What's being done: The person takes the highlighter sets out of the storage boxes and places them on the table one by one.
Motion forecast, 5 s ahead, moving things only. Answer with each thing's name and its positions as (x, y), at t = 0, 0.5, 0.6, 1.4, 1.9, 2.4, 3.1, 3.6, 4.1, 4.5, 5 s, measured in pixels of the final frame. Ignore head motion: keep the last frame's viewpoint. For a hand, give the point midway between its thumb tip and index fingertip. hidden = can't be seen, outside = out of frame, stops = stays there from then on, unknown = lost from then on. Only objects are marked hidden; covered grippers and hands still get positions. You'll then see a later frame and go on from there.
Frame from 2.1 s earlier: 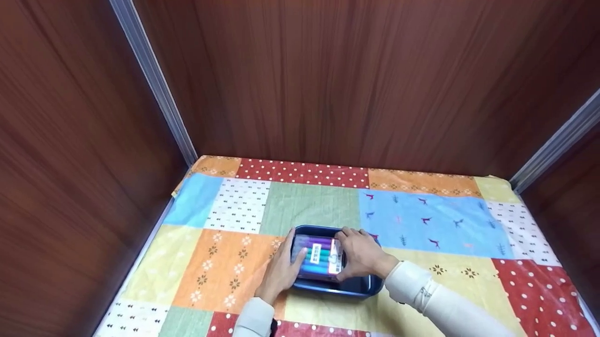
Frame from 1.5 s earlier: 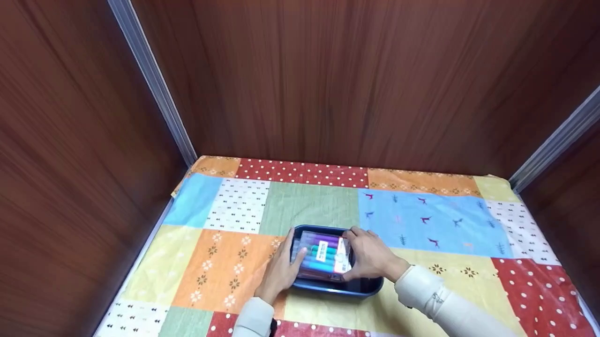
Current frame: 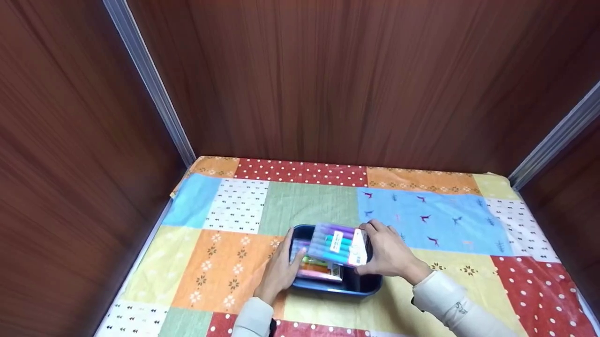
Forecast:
clear pack of purple and blue highlighters: (337, 244) (344, 243) (345, 241) (355, 239) (357, 237) (366, 236) (377, 236) (387, 238) (398, 244) (405, 244) (412, 248)
right hand: (360, 245) (366, 245) (368, 244) (378, 244) (380, 244) (388, 245) (398, 247) (404, 252) (415, 256) (420, 258) (424, 264)

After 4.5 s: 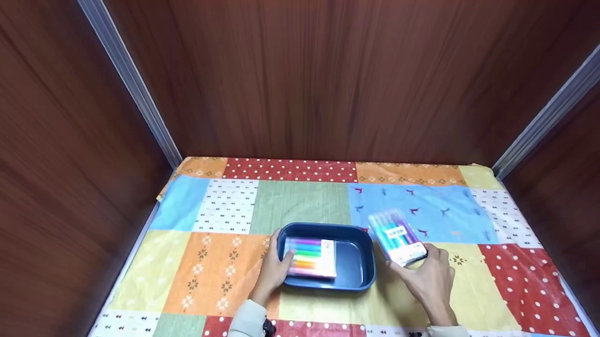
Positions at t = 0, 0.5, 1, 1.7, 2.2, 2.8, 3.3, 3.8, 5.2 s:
clear pack of purple and blue highlighters: (397, 238) (404, 240) (415, 247) (407, 255) (406, 258) (405, 258) (395, 251) stops
right hand: (411, 250) (415, 256) (418, 264) (412, 274) (406, 279) (402, 281) (413, 272) (410, 269) (389, 243)

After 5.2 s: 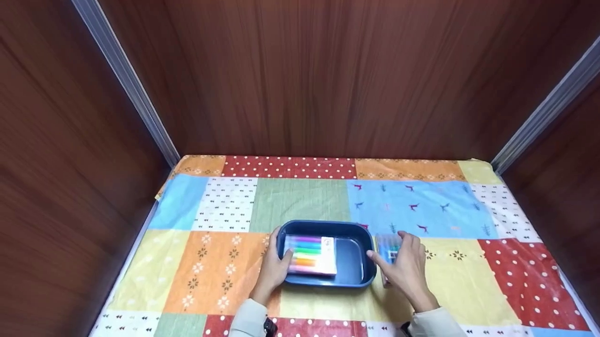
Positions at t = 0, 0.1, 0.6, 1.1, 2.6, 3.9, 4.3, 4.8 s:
right hand: (389, 239) (388, 238) (381, 231) (369, 231) (335, 242) (325, 249) (326, 251) (326, 254)

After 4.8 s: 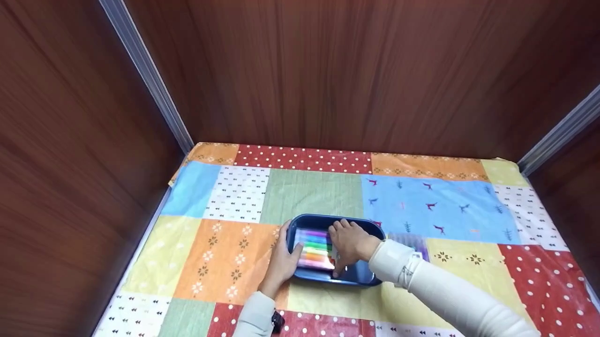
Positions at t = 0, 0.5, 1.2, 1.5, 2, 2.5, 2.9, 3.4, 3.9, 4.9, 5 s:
clear pack of rainbow highlighters: (318, 249) (317, 249) (318, 249) (319, 250) (319, 251) (324, 251) (331, 248) (339, 244) (345, 241) (368, 235) (371, 234)
right hand: (337, 251) (341, 248) (342, 249) (343, 250) (344, 253) (349, 252) (355, 252) (364, 248) (370, 247) (391, 246) (394, 246)

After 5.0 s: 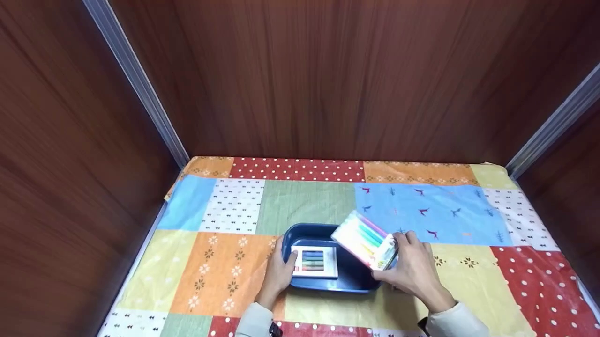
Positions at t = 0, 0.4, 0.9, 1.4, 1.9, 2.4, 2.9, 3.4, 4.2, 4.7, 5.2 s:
clear pack of rainbow highlighters: (365, 241) (379, 239) (398, 241) (414, 241) (432, 245) (443, 249) (445, 254) (447, 262) stops
right hand: (387, 251) (400, 252) (417, 256) (430, 255) (446, 261) (453, 267) (456, 275) (456, 283) (458, 285) (460, 283) (460, 278)

